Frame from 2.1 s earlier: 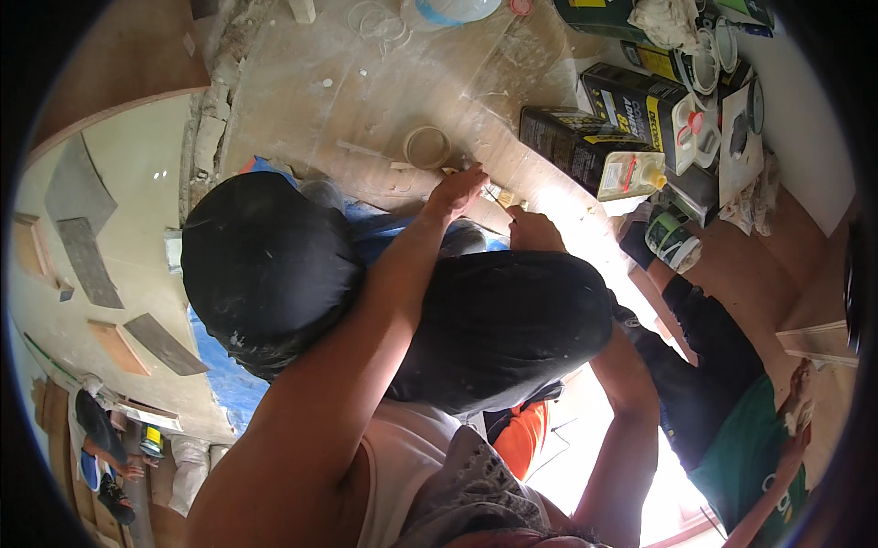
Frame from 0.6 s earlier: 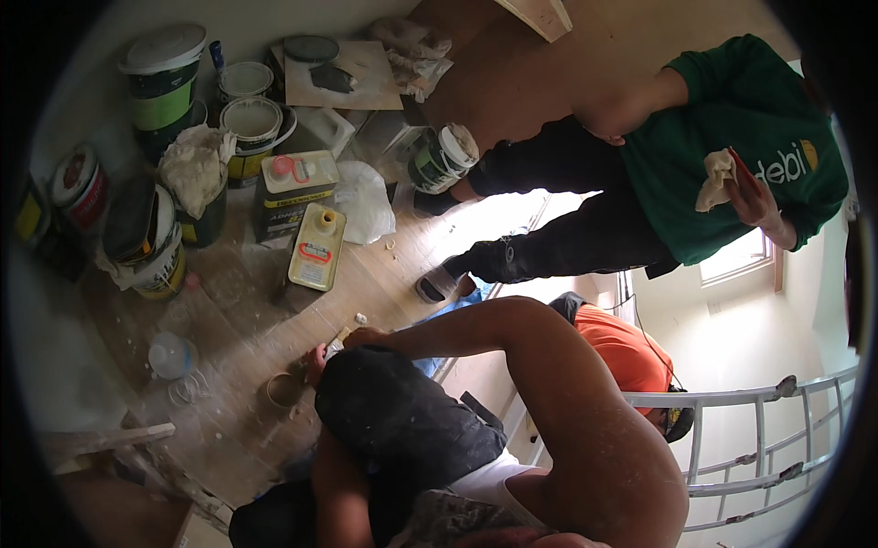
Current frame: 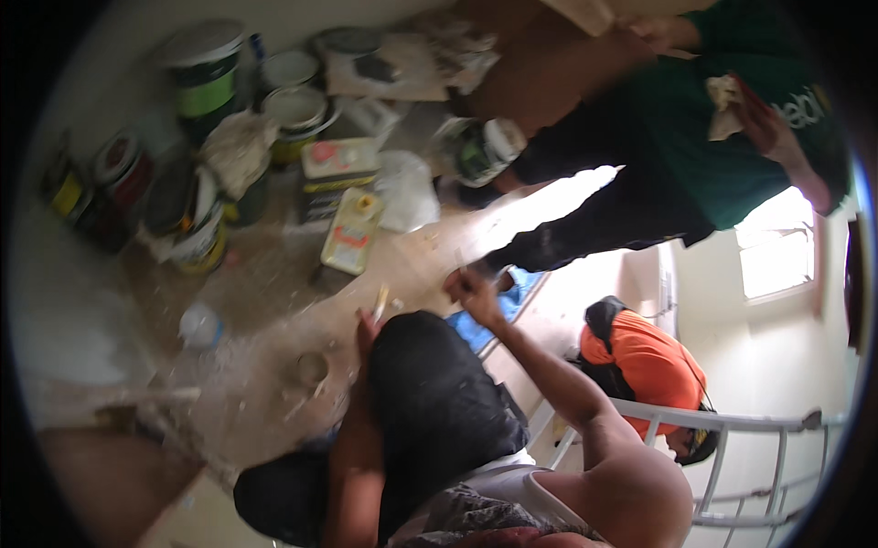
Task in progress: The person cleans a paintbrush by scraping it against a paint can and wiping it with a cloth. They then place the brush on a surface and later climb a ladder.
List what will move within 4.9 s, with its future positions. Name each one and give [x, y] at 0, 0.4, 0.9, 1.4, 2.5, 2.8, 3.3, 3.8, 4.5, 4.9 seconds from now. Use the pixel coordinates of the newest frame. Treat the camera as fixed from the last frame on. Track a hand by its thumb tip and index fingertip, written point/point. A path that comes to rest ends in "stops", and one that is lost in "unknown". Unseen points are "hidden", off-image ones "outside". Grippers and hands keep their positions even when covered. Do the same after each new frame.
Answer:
paintbrush with blue and yellow handle: [376, 314] [386, 212] [362, 228] [357, 199] [377, 248] [369, 198] [337, 202] [350, 206] [396, 321] [374, 336]
black-handled screwdriver: [461, 274] [434, 212] [399, 219] [406, 204] [432, 219] [423, 214] [529, 141] [672, 136] [417, 319] [411, 312]
left hand: [387, 319]/[378, 320] [385, 230]/[379, 221] [361, 239]/[353, 233] [359, 222]/[352, 195] [368, 242]/[371, 225] [374, 221]/[355, 188] [350, 201]/[351, 204] [366, 211]/[366, 214] [399, 322]/[400, 317] [391, 330]/[391, 332]
right hand: [453, 289]/[453, 290] [419, 210]/[410, 229] [381, 235]/[394, 231] [385, 216]/[389, 219] [427, 234]/[416, 229] [397, 224]/[401, 231] [528, 141]/[540, 124] [650, 105]/[654, 101] [405, 327]/[405, 324] [401, 327]/[408, 324]

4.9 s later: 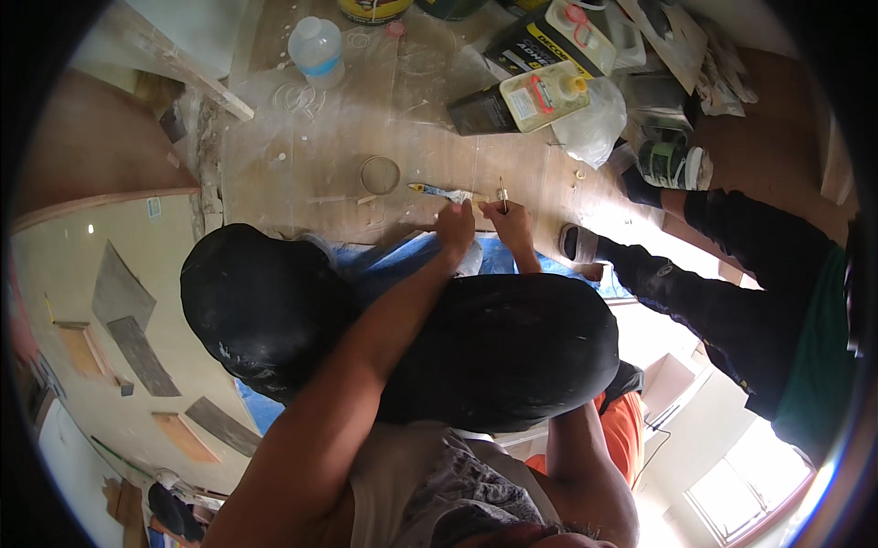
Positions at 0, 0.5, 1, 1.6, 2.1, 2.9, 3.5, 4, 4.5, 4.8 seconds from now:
black-handled screwdriver: [502, 203] [498, 211] [494, 220] [490, 223] [482, 215] [485, 208] [485, 208] [494, 221] [479, 209] [484, 211]
left hand: [469, 202]/[466, 204] [460, 199]/[464, 206] [462, 199]/[469, 205] [468, 206]/[472, 205] [466, 202]/[470, 199] [468, 202]/[475, 198] [476, 203]/[483, 201] [473, 200]/[481, 200] [442, 189]/[468, 209] [448, 191]/[467, 209]
right hand: [482, 207]/[489, 210] [483, 214]/[488, 209] [490, 221]/[489, 210] [487, 228]/[489, 219] [480, 216]/[479, 207] [481, 215]/[483, 209] [479, 220]/[491, 218] [487, 205]/[483, 218] stops

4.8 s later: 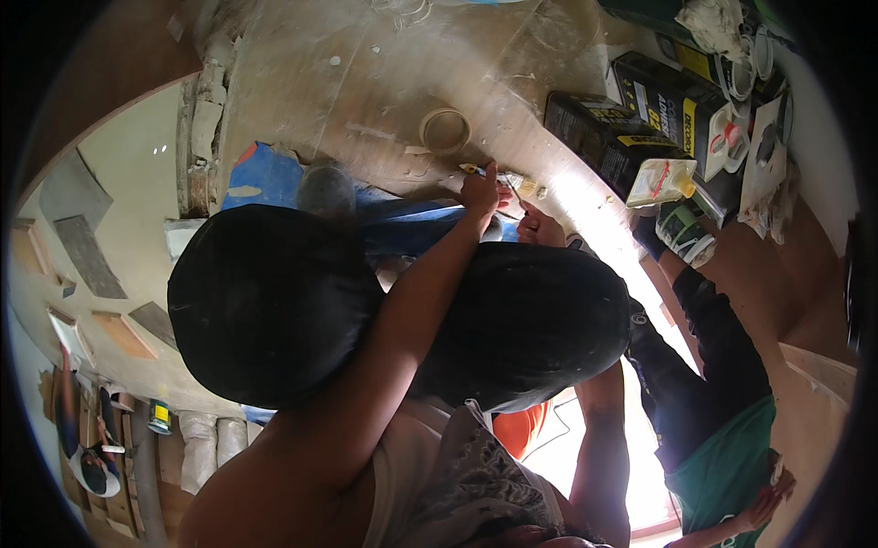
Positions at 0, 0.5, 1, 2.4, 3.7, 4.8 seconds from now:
paintbrush with blue and yellow handle: [502, 178] [508, 181] [504, 180] [507, 180] [505, 179] [552, 218]
black-handled screwdriver: [521, 204] [527, 203] [520, 202] [522, 205] [523, 198] [587, 242]
left hand: [495, 162]/[502, 186] [498, 167]/[508, 186] [493, 167]/[505, 185] [494, 171]/[511, 187] [493, 172]/[509, 187] [520, 181]/[504, 187]
right hand: [527, 205]/[517, 204] [529, 205]/[521, 203] [521, 216]/[522, 201] [520, 214]/[528, 203] [519, 204]/[523, 205] [572, 232]/[573, 231]

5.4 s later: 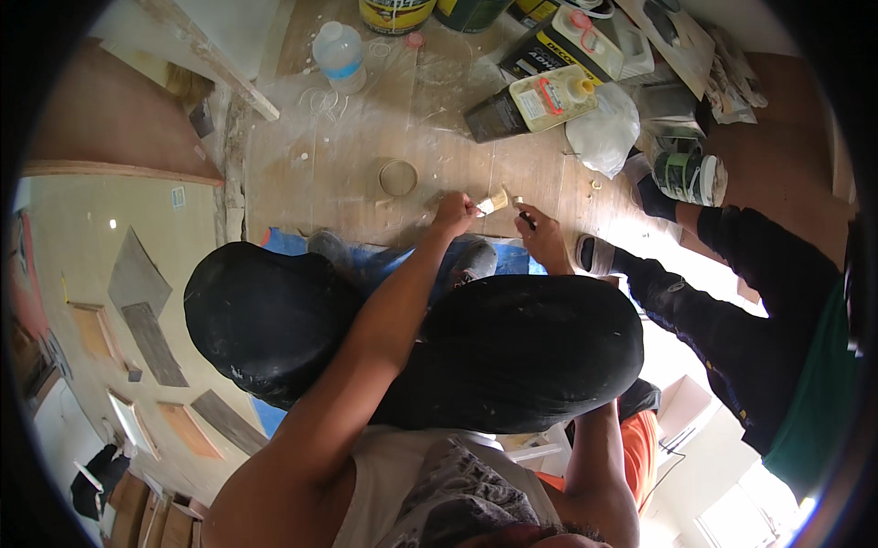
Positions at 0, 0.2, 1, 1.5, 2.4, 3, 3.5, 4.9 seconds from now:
paintbrush with blue and yellow handle: [483, 207] [481, 208] [478, 211] [483, 213] [486, 213] [485, 212] [494, 215] [594, 140]
black-handled screwdriver: [523, 214] [512, 226] [493, 216] [499, 223] [503, 224] [502, 225] [504, 230] [568, 250]
left hand: [476, 211]/[470, 204] [473, 209]/[469, 198] [476, 218]/[476, 205] [482, 222]/[482, 208] [483, 220]/[483, 207] [483, 221]/[482, 205] [491, 222]/[487, 208] [587, 152]/[584, 140]
right hand: [518, 219]/[521, 214] [513, 230]/[512, 221] [504, 226]/[499, 217] [499, 236]/[499, 228] [506, 240]/[496, 233] [502, 234]/[505, 225] [501, 229]/[496, 235] [566, 245]/[559, 239]

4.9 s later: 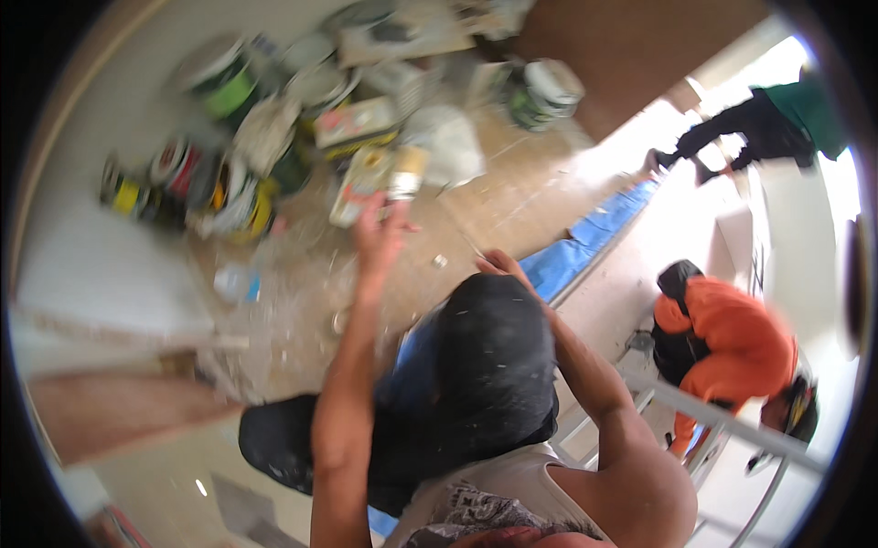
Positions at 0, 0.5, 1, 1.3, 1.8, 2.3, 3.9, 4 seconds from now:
paintbrush with blue and yellow handle: [402, 188] [236, 222] [259, 187] [249, 188] [235, 188] [238, 186] [253, 199] [255, 199]
black-handled screwdriver: [487, 260] [222, 146] [273, 143] [269, 156] [263, 162] [278, 152] [298, 202] [299, 205]
left hand: [403, 203]/[400, 194] [219, 202]/[234, 198] [244, 182]/[259, 185] [236, 185]/[251, 189] [222, 186]/[238, 180] [230, 188]/[239, 185] [250, 207]/[245, 195] [254, 209]/[250, 198]
right hand: [479, 260]/[477, 258] [230, 167]/[235, 154] [276, 163]/[283, 143] [271, 174]/[275, 154] [264, 181]/[265, 163] [270, 168]/[273, 151] [320, 213]/[284, 200] [322, 217]/[287, 204]

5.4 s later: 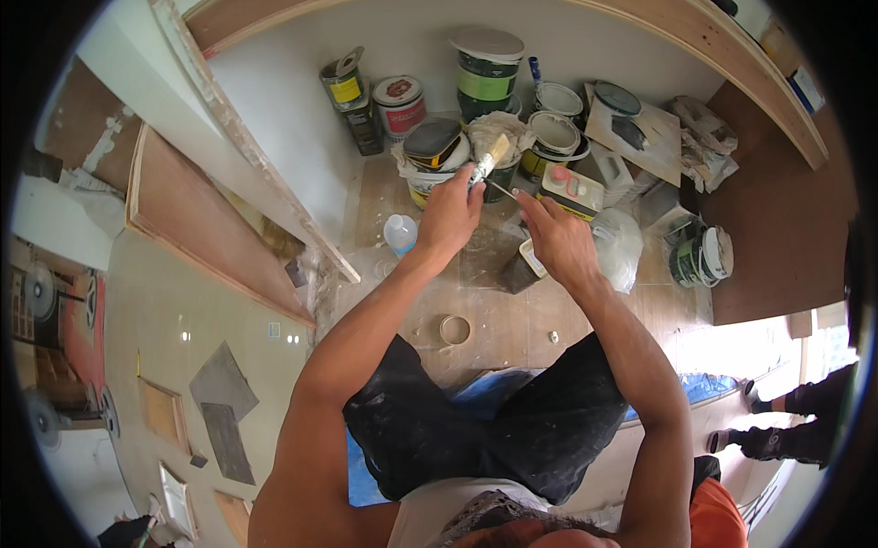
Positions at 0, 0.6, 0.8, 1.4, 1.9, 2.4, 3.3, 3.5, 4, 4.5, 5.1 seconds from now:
paintbrush with blue and yellow handle: [481, 170] [487, 164] [485, 162] [463, 152] [459, 151] [464, 154] [619, 156] [678, 187] [592, 231] [587, 239] [585, 229]
black-handled screwdriver: [516, 199] [535, 203] [535, 205] [539, 207] [537, 216] [547, 198] [673, 170] [719, 182] [631, 208] [628, 223] [643, 226]
left hand: [481, 185]/[474, 168] [486, 182]/[476, 155] [484, 181]/[474, 152] [467, 163]/[462, 148] [458, 162]/[460, 146] [465, 166]/[464, 151] [541, 229]/[548, 237] [556, 233]/[556, 233] [564, 238]/[565, 226] [552, 221]/[567, 232] [544, 215]/[560, 227]
right hand: [527, 217]/[523, 197] [537, 211]/[537, 199] [538, 212]/[539, 202] [540, 216]/[542, 205] [535, 224]/[536, 215] [536, 207]/[538, 204] [643, 149]/[645, 137] [688, 165]/[689, 160] [600, 203]/[600, 199] [601, 216]/[601, 202] [621, 214]/[620, 200]

